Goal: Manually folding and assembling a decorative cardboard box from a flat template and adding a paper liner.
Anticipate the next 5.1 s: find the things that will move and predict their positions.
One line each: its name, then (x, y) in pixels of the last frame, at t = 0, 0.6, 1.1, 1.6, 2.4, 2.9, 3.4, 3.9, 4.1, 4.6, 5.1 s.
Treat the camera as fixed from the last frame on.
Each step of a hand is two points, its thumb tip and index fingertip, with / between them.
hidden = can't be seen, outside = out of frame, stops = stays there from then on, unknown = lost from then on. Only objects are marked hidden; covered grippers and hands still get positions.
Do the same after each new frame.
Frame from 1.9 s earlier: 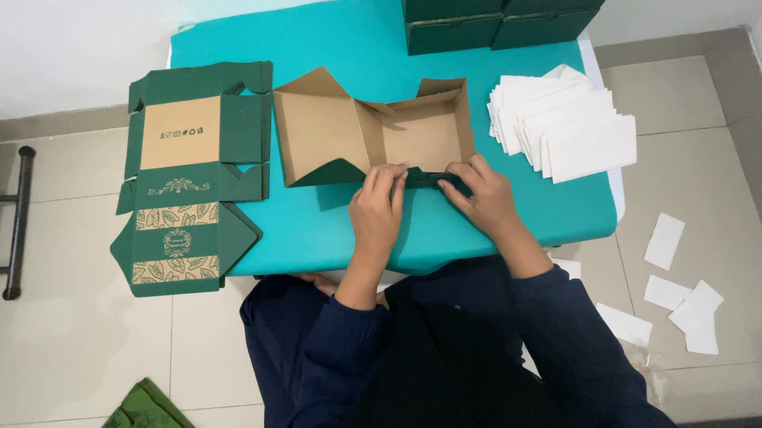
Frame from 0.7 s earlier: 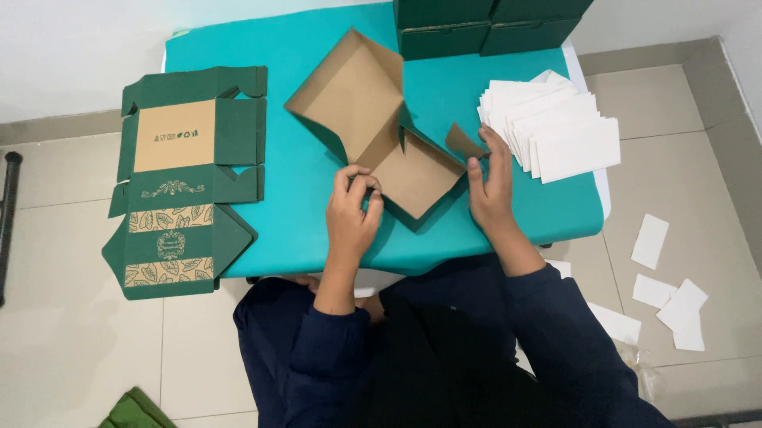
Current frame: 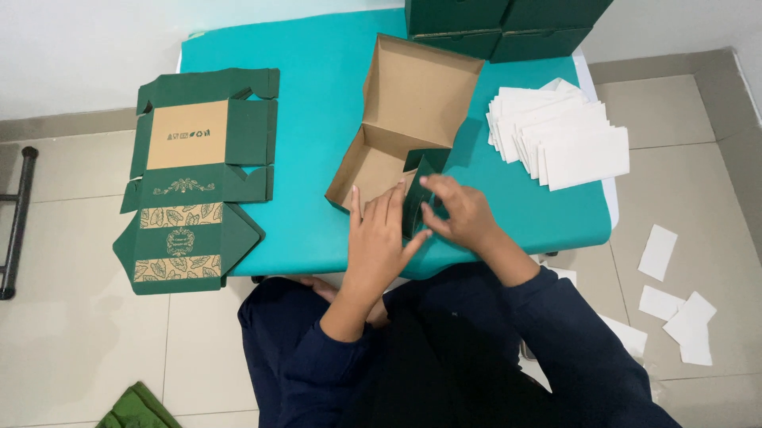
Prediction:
green decorative cardboard box: (402, 137) (406, 121) (424, 118) (438, 121) stops
left hand: (432, 234)/(405, 182) (374, 190)/(373, 185) (380, 183)/(380, 177) (402, 187)/(400, 183) (408, 185)/(402, 184) (407, 187)/(404, 185) (402, 184)/(399, 182) (402, 187)/(398, 185) (400, 189)/(398, 186) (384, 187)/(381, 189) (396, 189)/(393, 179)
right hand: (425, 204)/(419, 180) (444, 163)/(438, 160) (445, 167)/(440, 165) (443, 168)/(434, 161) (438, 174)/(424, 169) (435, 176)/(423, 173) (439, 175)/(425, 175) (428, 183)/(411, 172) (420, 183)/(406, 168) (420, 188)/(411, 172) (420, 187)/(410, 173)

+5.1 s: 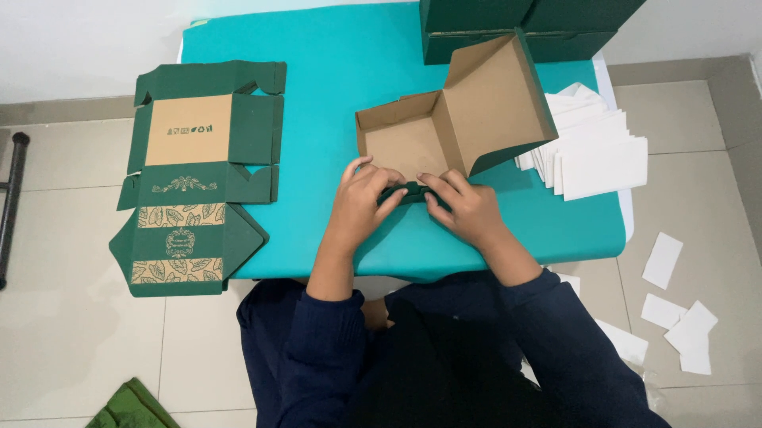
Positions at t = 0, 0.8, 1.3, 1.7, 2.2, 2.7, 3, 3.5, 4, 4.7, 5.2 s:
green decorative cardboard box: (450, 125) (430, 138) (432, 142) (433, 144) (430, 144) (430, 144) (430, 144) (433, 171) (441, 187) stops
white paper liner: (604, 168) (604, 168) (607, 164) (605, 165) (419, 199) (418, 198) (411, 221) stops
left hand: (404, 191)/(402, 181) (364, 160)/(345, 128) (390, 185)/(369, 127) (381, 178)/(370, 127) (380, 179)/(373, 131) (375, 178)/(372, 133) (375, 171)/(370, 130) (380, 173)/(375, 142) (392, 188)/(387, 158) (385, 191)/(388, 163) (381, 189)/(386, 163)
right hand: (429, 190)/(419, 176) (476, 174)/(461, 187) (562, 180)/(585, 163) (566, 169)/(571, 162) (399, 194)/(396, 176) (407, 204)/(413, 204) (519, 101)/(507, 111) (491, 136)/(484, 138) (498, 171)/(488, 140) (495, 184)/(486, 144) (511, 195)/(486, 147)

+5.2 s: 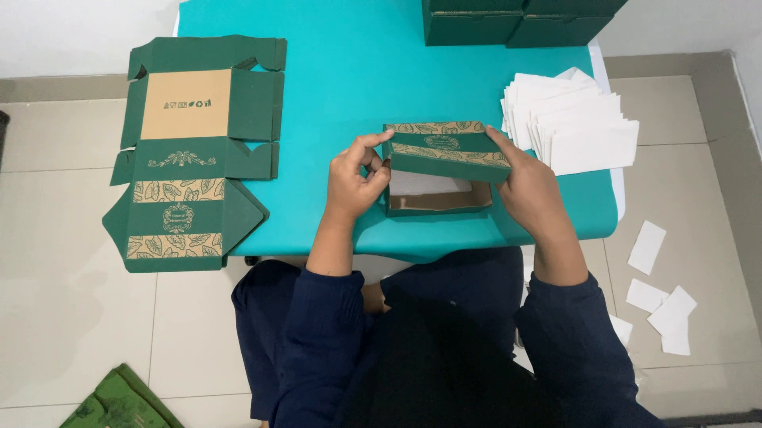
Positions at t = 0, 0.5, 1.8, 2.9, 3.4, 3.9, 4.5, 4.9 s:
green decorative cardboard box: (442, 166) (439, 168) (463, 173) (458, 169) (459, 172) (458, 169) (453, 173) (452, 175)
white paper liner: (426, 184) (426, 184) hidden (418, 201) (418, 201) (412, 197) hidden hidden
left hand: (385, 166)/(392, 138) (385, 175)/(391, 142) (425, 207)/(396, 149) (402, 192)/(386, 139) (407, 188)/(386, 137) (398, 185)/(394, 179) (399, 183)/(386, 156) (428, 232)/(423, 214)
right hand: (512, 174)/(489, 127) (512, 180)/(485, 130) (512, 165)/(501, 139) (504, 159)/(494, 136) (503, 161)/(495, 137) (507, 159)/(491, 134) (503, 186)/(490, 142) (512, 201)/(507, 171)

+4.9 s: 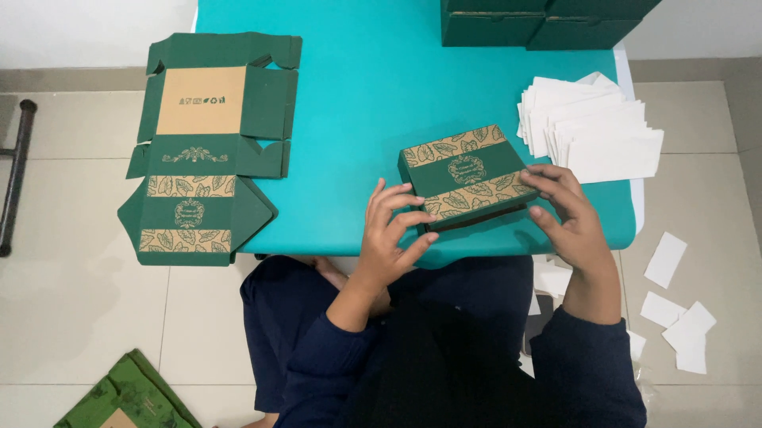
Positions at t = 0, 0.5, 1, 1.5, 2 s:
green decorative cardboard box: (466, 177) (463, 176) (463, 174) (459, 147) (388, 33)
left hand: (439, 235)/(434, 217) (434, 229)/(432, 221) (430, 228)/(428, 223) (386, 200)/(382, 188) (375, 195)/(371, 189)
right hand: (526, 207)/(523, 175) (520, 204)/(516, 188) (508, 213)/(510, 204) (513, 183)/(520, 173) (426, 57)/(434, 50)

